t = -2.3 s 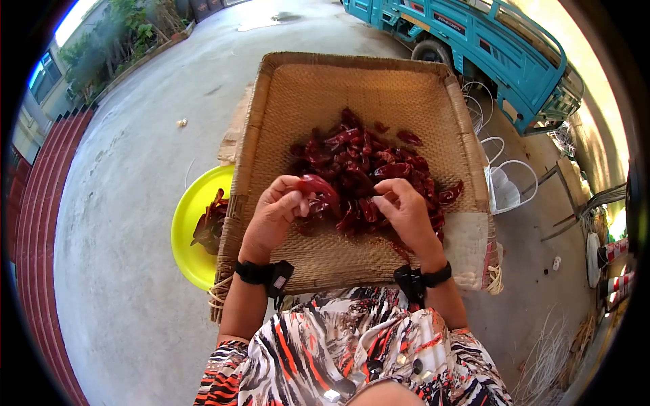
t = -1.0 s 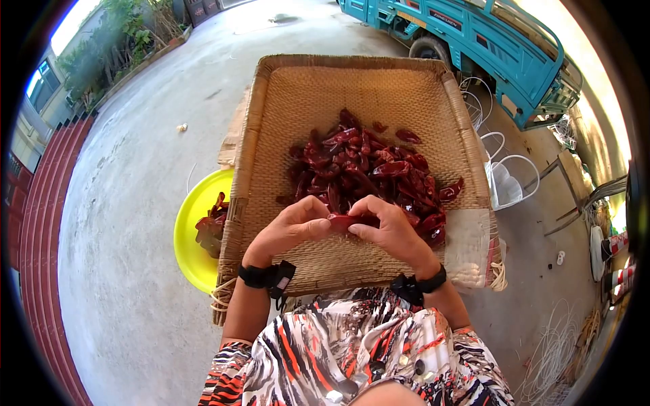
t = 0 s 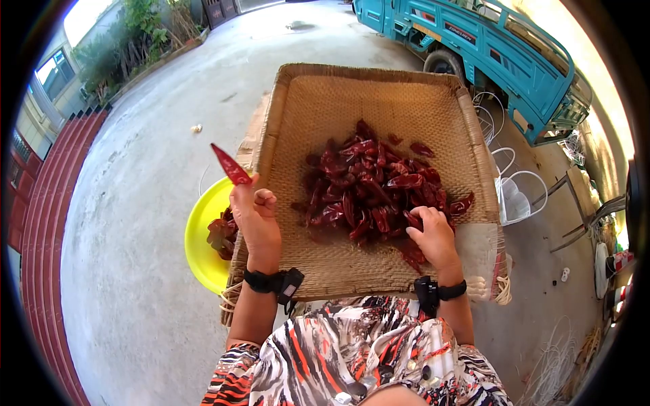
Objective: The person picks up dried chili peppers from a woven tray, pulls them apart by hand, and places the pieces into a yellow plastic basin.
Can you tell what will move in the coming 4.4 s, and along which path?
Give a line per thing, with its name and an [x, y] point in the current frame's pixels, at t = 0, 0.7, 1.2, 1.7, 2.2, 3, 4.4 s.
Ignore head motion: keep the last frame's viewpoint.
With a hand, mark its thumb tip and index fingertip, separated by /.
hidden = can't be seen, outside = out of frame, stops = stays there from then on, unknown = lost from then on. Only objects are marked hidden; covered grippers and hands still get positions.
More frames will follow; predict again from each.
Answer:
dried red chili: [413, 219] [383, 216] [359, 223] [235, 179] hidden hidden hidden
small dried red chili: [411, 254] [411, 254] [411, 254] [411, 254] [409, 258] [360, 239] hidden
left hand: [238, 186]/[245, 180] [344, 226]/[348, 216] [352, 238]/[353, 239] [254, 185]/[262, 171] [272, 187]/[275, 179] [356, 243]/[357, 241] [295, 193]/[297, 189]
right hand: [411, 230]/[415, 212] [386, 215]/[385, 197] [372, 217]/[370, 208] [415, 250]/[417, 236] [410, 266]/[415, 253] [369, 243]/[370, 237] [409, 244]/[414, 225]

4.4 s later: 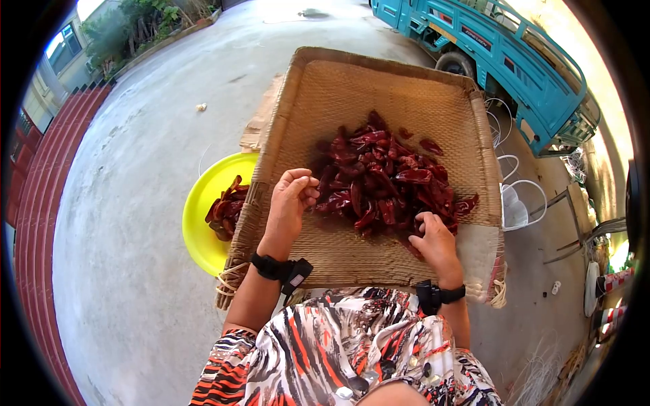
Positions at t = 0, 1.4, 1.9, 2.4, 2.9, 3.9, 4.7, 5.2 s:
slender dried red chili: [419, 226] [370, 205] [372, 218] [282, 149] hidden hidden hidden hidden
dark dried red chili: [465, 206] [465, 206] [465, 206] hidden hidden [462, 202] [376, 217] [353, 189]
left hand: [304, 177]/[307, 172] [365, 225]/[372, 212] [365, 229]/[367, 227] [287, 167]/[298, 163] [241, 168]/[244, 161] [320, 185]/[324, 180] [365, 218]/[364, 213] [341, 189]/[341, 192]
right hand: [413, 239]/[420, 220] [370, 219]/[365, 209] [386, 208]/[381, 213] [454, 204]/[464, 196] [458, 207]/[464, 198] [468, 211]/[464, 198] [377, 225]/[383, 217] [386, 215]/[391, 201]

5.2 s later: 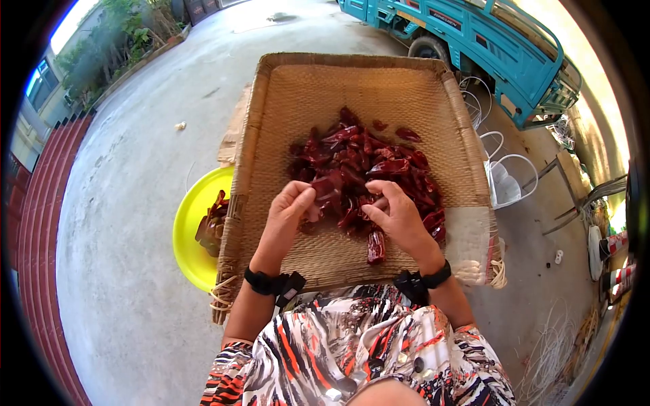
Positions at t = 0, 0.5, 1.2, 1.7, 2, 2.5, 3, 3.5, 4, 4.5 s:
dark dried red chili: [325, 190] [199, 196] hidden hidden hidden hidden hidden hidden hidden hidden
wide shiny dried red chili: [376, 246] [376, 247] [363, 223] [345, 220] [352, 220] [233, 171] hidden hidden hidden hidden
dried red chili: hidden hidden hidden [428, 223] [428, 223] [428, 223] [423, 226] [378, 220] [347, 212] [227, 180]
flat dried red chili: hidden hidden hidden [432, 236] [432, 236] [432, 236] [422, 243] [387, 235] [353, 238] [360, 232]
left hand: [312, 191]/[314, 194] [211, 187]/[218, 180] [348, 236]/[349, 236] [352, 236]/[356, 227] [353, 239]/[358, 235] [249, 178]/[262, 177] [223, 183]/[229, 177] [329, 205]/[333, 202] [336, 220]/[339, 213] [221, 183]/[209, 178]
right hand: [363, 211]/[367, 196] [378, 242]/[374, 222] [366, 216]/[368, 194] [354, 215]/[354, 196] [360, 209]/[360, 195] [432, 211]/[437, 197] [425, 230]/[430, 214] [390, 217]/[394, 211] [357, 217]/[359, 209] [369, 214]/[370, 206]

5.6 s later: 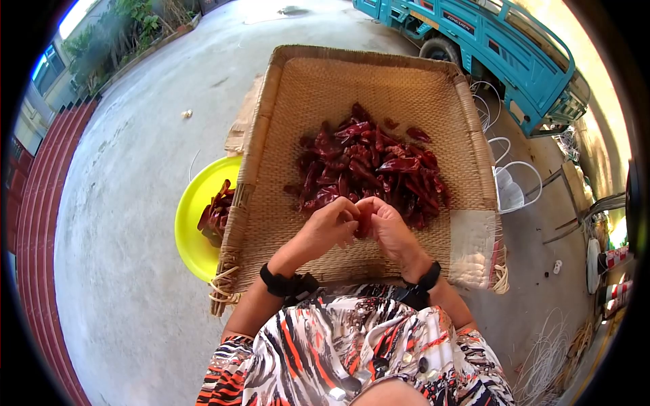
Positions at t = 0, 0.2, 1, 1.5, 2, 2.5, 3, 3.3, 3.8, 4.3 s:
flat dried red chili: [364, 220] [362, 223] [359, 216] [358, 212] [360, 209] [221, 196] hidden hidden hidden hidden
left hand: [358, 226]/[358, 220] [357, 230]/[358, 219] [355, 219]/[350, 216] [354, 217]/[347, 223] [352, 206]/[349, 219] [236, 175]/[254, 165] [320, 188]/[325, 186] [332, 196]/[337, 196] [349, 220]/[351, 216] [350, 226]/[355, 222]
right hand: [360, 212]/[356, 208] [358, 211]/[354, 209] [369, 207]/[365, 201] [375, 204]/[369, 199] [377, 204]/[370, 203] [374, 207]/[369, 204] [365, 228]/[361, 206] [375, 228]/[366, 213] [376, 223]/[369, 212] [372, 235]/[366, 221]

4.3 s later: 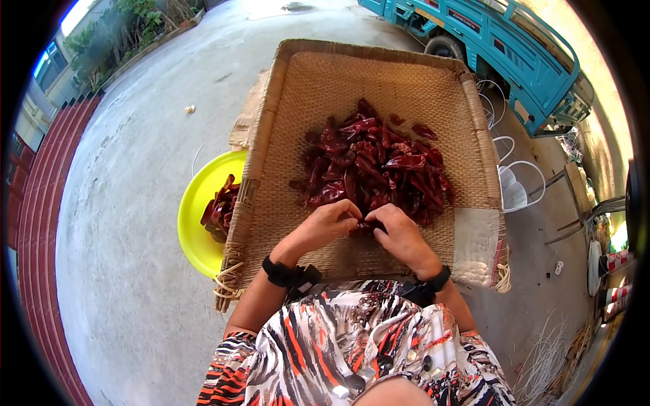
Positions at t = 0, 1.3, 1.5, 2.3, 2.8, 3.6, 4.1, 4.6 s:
thin dark dried chili: [364, 224] [367, 218] [363, 215] [366, 213] [355, 199] [213, 161] hidden hidden
glossy red chili piece: hidden hidden hidden hidden hidden [323, 213] [323, 213] [317, 199]
left hand: [356, 222]/[360, 218] [359, 216]/[358, 218] [357, 208]/[357, 212] [362, 212]/[364, 218] [347, 200]/[346, 202] [209, 168]/[205, 171] [246, 169]/[237, 160] [310, 205]/[309, 192]
right hand: [377, 231]/[371, 217] [370, 221]/[369, 213] [371, 219]/[370, 213] [371, 216]/[370, 212] [372, 214]/[369, 208] [374, 215]/[369, 211] [370, 218]/[365, 214] [369, 219]/[364, 215]

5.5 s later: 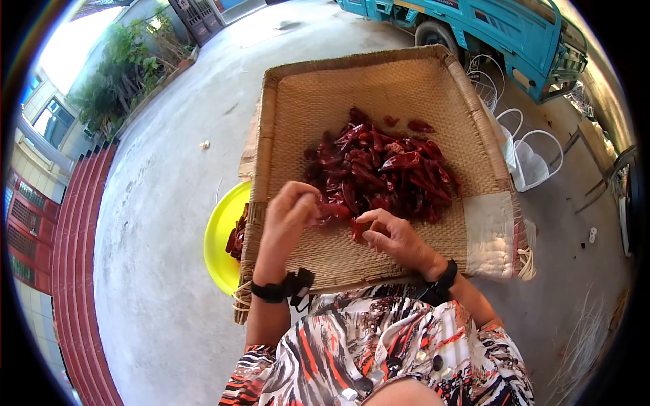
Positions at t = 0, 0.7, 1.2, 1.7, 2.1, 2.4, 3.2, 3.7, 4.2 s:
glossy red chili piece: [333, 210] [338, 200] [372, 199] [267, 187] hidden hidden hidden hidden hidden
small bright red chili piece: [356, 230] [356, 230] [356, 230] [356, 230] [356, 230] [359, 226] [271, 193] hidden hidden
left hand: [311, 194]/[317, 194] [348, 205]/[343, 197] [375, 209]/[366, 200] [278, 184]/[271, 184] [307, 218]/[303, 200] [360, 238]/[358, 222] [271, 201]/[263, 186] [324, 219]/[319, 200] [324, 237]/[323, 222]
right hand: [365, 236]/[361, 226] [377, 217]/[372, 209] [371, 222]/[368, 218] [377, 218]/[375, 213] [376, 220]/[373, 213] [375, 221]/[372, 214] [376, 235]/[385, 227] [371, 242]/[371, 229] [379, 397]/outside

